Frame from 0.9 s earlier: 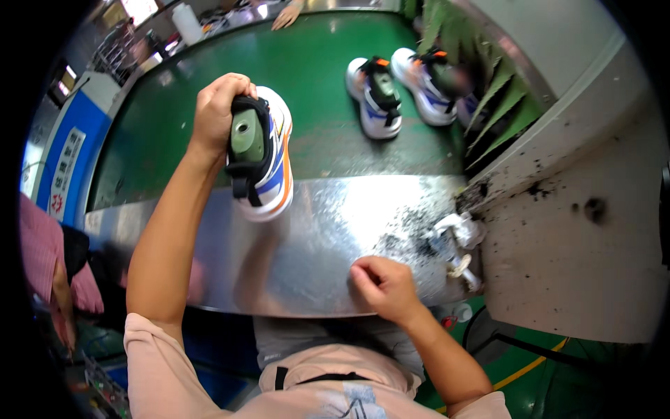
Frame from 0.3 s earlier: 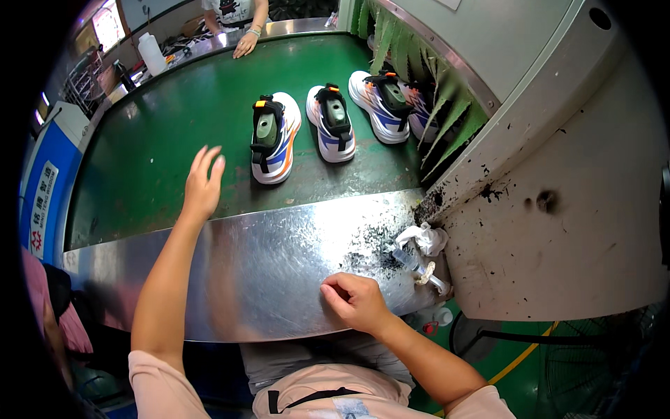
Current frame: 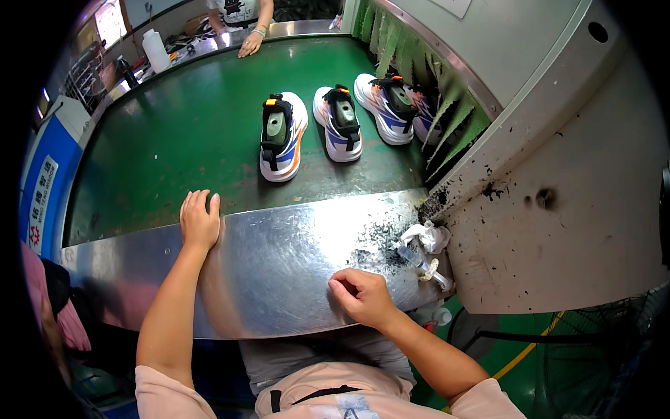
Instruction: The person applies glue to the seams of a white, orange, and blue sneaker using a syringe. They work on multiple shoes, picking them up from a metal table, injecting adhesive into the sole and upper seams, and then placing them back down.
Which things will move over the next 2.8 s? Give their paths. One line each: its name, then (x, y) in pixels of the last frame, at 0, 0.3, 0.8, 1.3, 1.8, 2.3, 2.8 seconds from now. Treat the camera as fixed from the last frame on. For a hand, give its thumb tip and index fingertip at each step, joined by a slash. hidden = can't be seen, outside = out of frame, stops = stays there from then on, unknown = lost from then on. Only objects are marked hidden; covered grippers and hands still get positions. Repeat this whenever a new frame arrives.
white, orange and blue sneaker: (283, 136) (283, 136) (283, 136) (283, 136) (283, 136) (288, 133) (304, 122)
glue syringe with wrapped grip: (428, 270) (428, 270) (428, 270) (433, 267) (418, 288) (383, 284) (360, 280)
left hand: (214, 197)/(207, 193) (215, 197)/(209, 198) (216, 197)/(209, 195) (213, 194)/(205, 192) (209, 190)/(203, 186) (290, 180)/(259, 147) (315, 164)/(290, 140)
right hand: (332, 283)/(332, 280) (334, 283)/(335, 280) (334, 283)/(336, 282) (421, 275)/(430, 250) (419, 299)/(420, 277) (360, 340)/(374, 271) (338, 322)/(354, 272)

